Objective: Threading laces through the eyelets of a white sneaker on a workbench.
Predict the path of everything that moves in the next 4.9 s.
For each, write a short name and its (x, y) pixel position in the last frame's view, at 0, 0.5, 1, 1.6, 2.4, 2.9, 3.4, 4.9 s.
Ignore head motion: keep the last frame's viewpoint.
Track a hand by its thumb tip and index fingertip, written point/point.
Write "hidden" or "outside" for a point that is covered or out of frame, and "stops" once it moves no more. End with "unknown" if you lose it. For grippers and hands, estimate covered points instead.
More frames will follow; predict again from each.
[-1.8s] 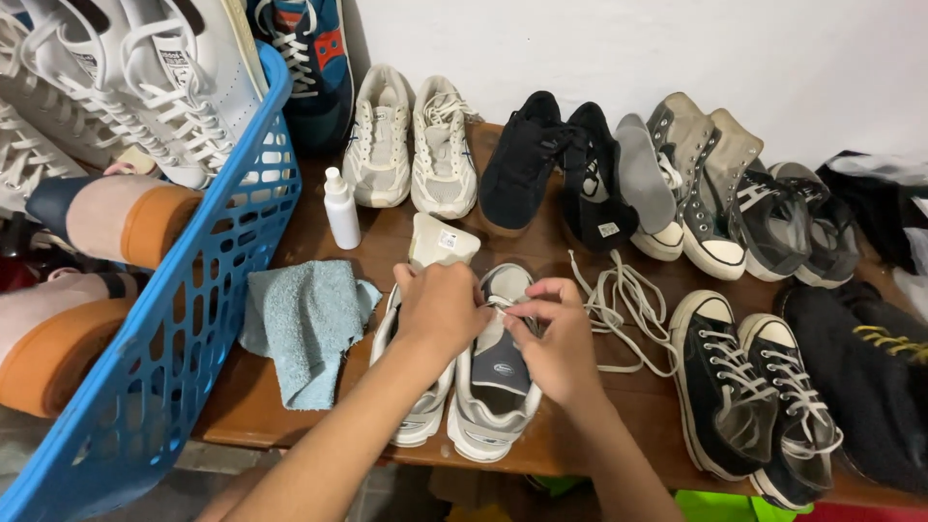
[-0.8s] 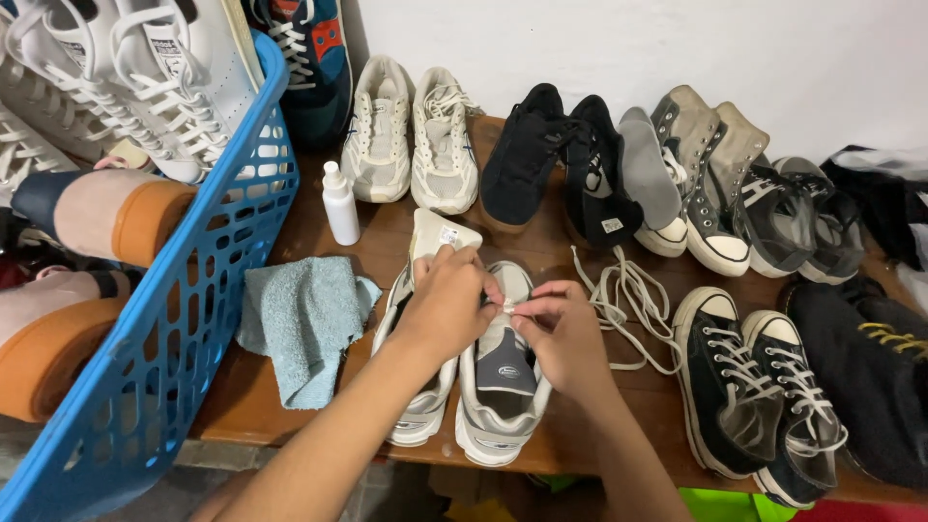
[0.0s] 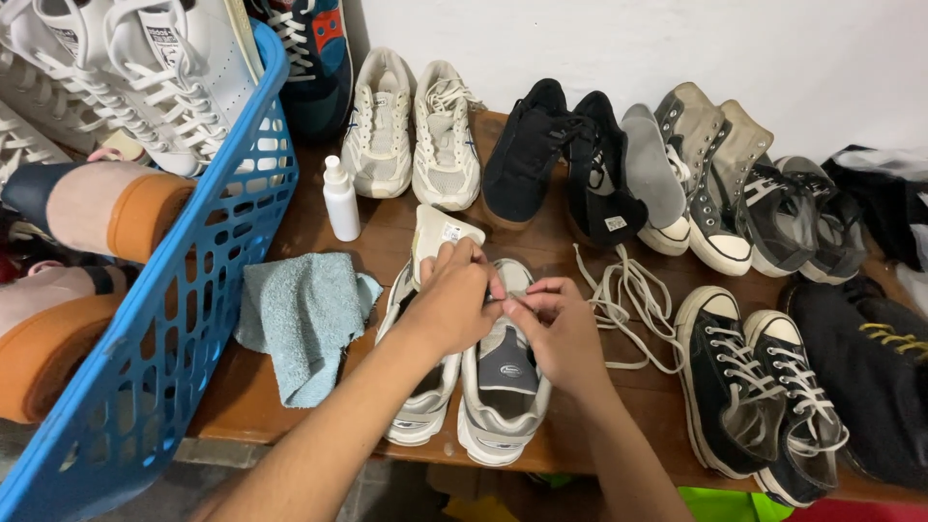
white and grey sneaker: (503, 373) (505, 372) (506, 374) (505, 374) (522, 367) stops
white flat shoelace: (508, 300) (510, 304) (511, 304) (508, 306) (566, 315) (604, 261) (552, 245) (616, 270)
off-white shoelace: (631, 304) (631, 304) (631, 304) (631, 304) (631, 304) (620, 301) (598, 301) (692, 305)
left hand: (501, 310)/(497, 304) (498, 310)/(499, 308) (498, 310)/(497, 309) (495, 312)/(498, 311) (574, 303)/(582, 292) (594, 251)/(586, 269) (516, 220)/(492, 244) (607, 273)/(606, 282)
right hand: (508, 306)/(511, 307) (520, 306)/(514, 310) (511, 317)/(515, 294) (510, 311)/(509, 315) (578, 345)/(579, 343) (618, 274)/(624, 270) (620, 260)/(620, 259) (642, 260)/(643, 268)

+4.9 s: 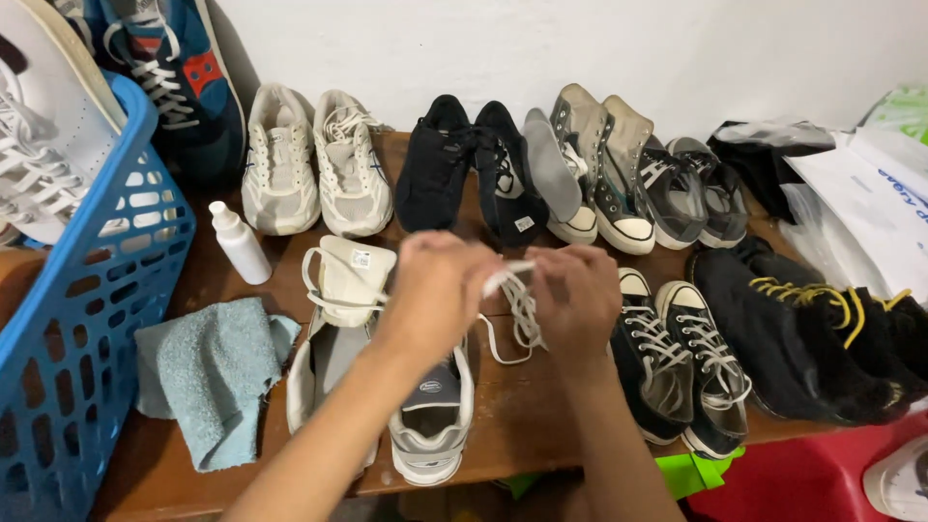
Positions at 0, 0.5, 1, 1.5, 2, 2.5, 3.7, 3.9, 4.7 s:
white flat shoelace: (508, 271) (396, 229) (399, 255) (463, 289) (456, 287) (462, 300) (476, 301) (472, 303) (468, 308)
left hand: (494, 276)/(497, 285) (171, 169)/(208, 163) (212, 186)/(227, 192) (404, 289)/(413, 286) (450, 343)/(442, 345) (430, 347)/(437, 344) (460, 312)/(465, 316) (462, 310)/(470, 314) (455, 315)/(457, 312)
right hand: (533, 257)/(536, 265) (615, 240)/(589, 276) (586, 263)/(593, 282) (531, 263)/(517, 267) (476, 307)/(477, 299) (455, 322)/(464, 314) (473, 313)/(479, 299) (477, 307)/(477, 308) (479, 303)/(470, 308)

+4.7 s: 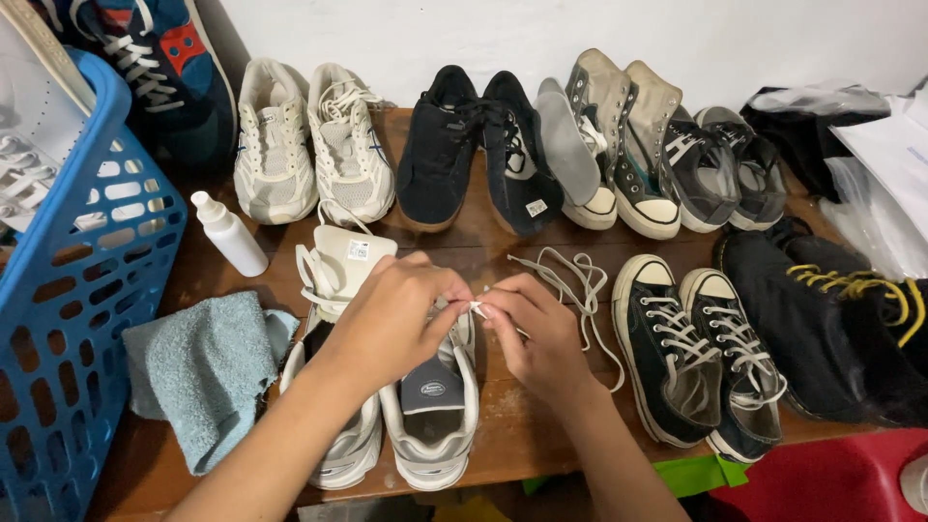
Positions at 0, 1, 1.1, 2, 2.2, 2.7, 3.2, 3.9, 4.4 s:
white flat shoelace: (474, 306) (476, 307) (475, 307) (457, 317) (452, 319) (452, 317) (454, 317) (475, 319) (477, 307)
left hand: (461, 312)/(463, 309) (471, 303)/(466, 308) (471, 301)/(472, 305) (438, 331)/(436, 337) (439, 330)/(438, 338) (437, 331)/(437, 335) (434, 330)/(436, 340) (432, 313)/(446, 297) (468, 311)/(463, 314)
right hand: (486, 301)/(476, 307) (485, 297)/(475, 293) (483, 298)/(474, 293) (464, 319)/(461, 326) (458, 318)/(456, 320) (460, 317)/(454, 321) (458, 319)/(472, 310) (483, 312)/(500, 302) (484, 304)/(481, 294)

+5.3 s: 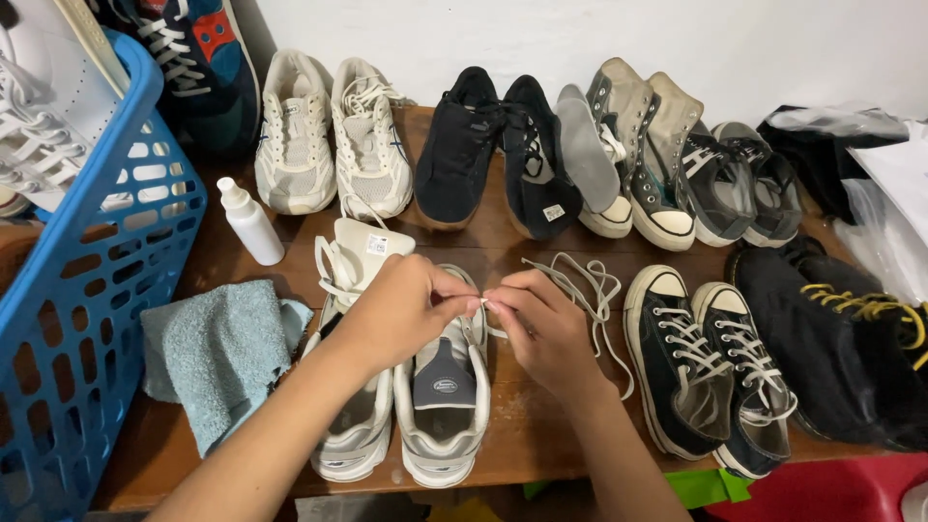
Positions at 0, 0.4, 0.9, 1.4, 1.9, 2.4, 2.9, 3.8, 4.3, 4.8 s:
white flat shoelace: (483, 303) (484, 303) (499, 304) (483, 302) (476, 313) (473, 317) (469, 316) stops
left hand: (469, 307)/(478, 312) (473, 305)/(455, 321) (489, 317)/(463, 333) (473, 306)/(469, 315) (463, 343)/(461, 329) (459, 342)/(459, 328) (459, 334)/(458, 327) stops
right hand: (491, 299)/(486, 300) (500, 297)/(489, 305) (508, 288)/(503, 331) (487, 297)/(484, 298) (483, 313)/(481, 314) (477, 320)/(472, 324) (480, 318)/(470, 316) (473, 320)/(493, 309) (475, 321)/(494, 306) (472, 322)/(497, 327)

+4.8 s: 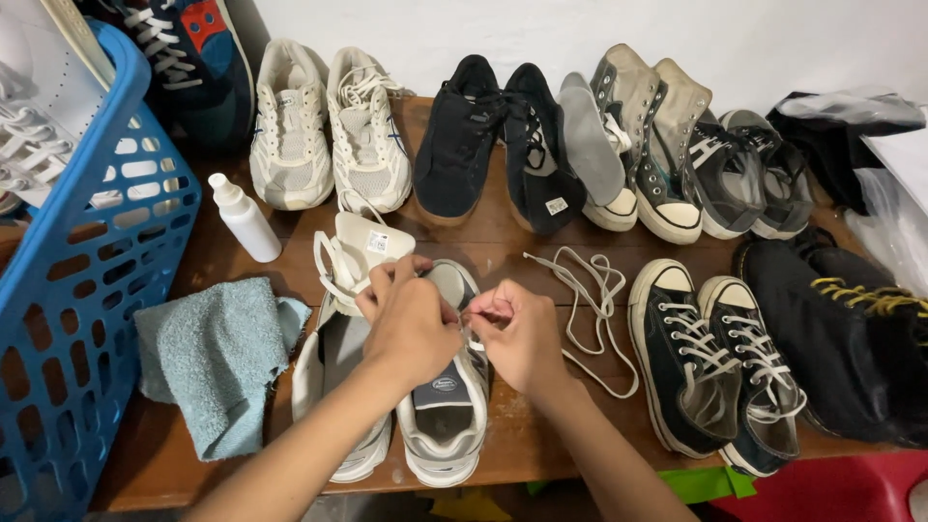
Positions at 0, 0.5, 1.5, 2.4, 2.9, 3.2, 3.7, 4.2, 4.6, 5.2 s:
white and grey sneaker: (442, 380) (446, 380) (445, 379) (448, 387) (446, 389) (448, 389) (451, 389) stops
left hand: (456, 329)/(459, 325) (456, 329)/(458, 324) (451, 322)/(453, 322) (459, 312)/(463, 308) (460, 303)/(449, 310) (451, 308)/(446, 315) (454, 304)/(447, 313) (454, 318)/(439, 321) (446, 317)/(439, 321) (459, 319)/(462, 317)
right hand: (473, 319)/(499, 324) (478, 319)/(502, 318) (479, 327)/(497, 318) (477, 344)/(474, 314) (481, 339)/(487, 293) (484, 335)/(489, 297) (492, 328)/(503, 310) (483, 333)/(497, 319) stops

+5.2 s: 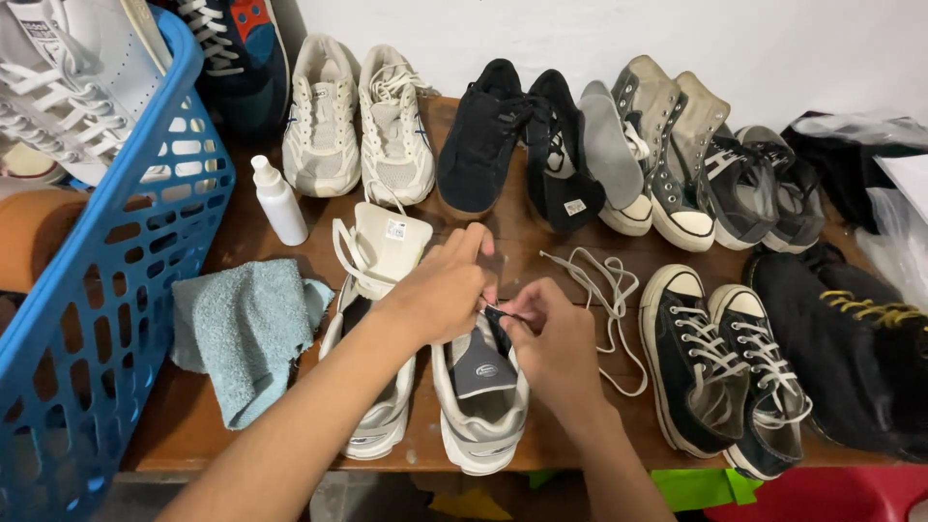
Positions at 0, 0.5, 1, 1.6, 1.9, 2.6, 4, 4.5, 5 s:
white flat shoelace: (489, 306) (508, 289) (522, 293) (506, 285) (506, 295) (515, 287) (496, 298) (493, 306) (485, 308)
left hand: (480, 308)/(482, 307) (470, 306)/(499, 276) (509, 288)/(511, 296) (499, 257)/(507, 285) (509, 298)/(509, 305) (506, 284)/(502, 299) (478, 314)/(483, 299) (478, 314)/(477, 306) (478, 314)/(477, 308)
right hand: (503, 320)/(516, 311) (516, 302)/(515, 298) (530, 291)/(528, 287) (519, 280)/(515, 282) (518, 287)/(513, 291) (526, 281)/(519, 305) (505, 295)/(506, 294) (501, 302)/(501, 301) (490, 307)/(490, 308)

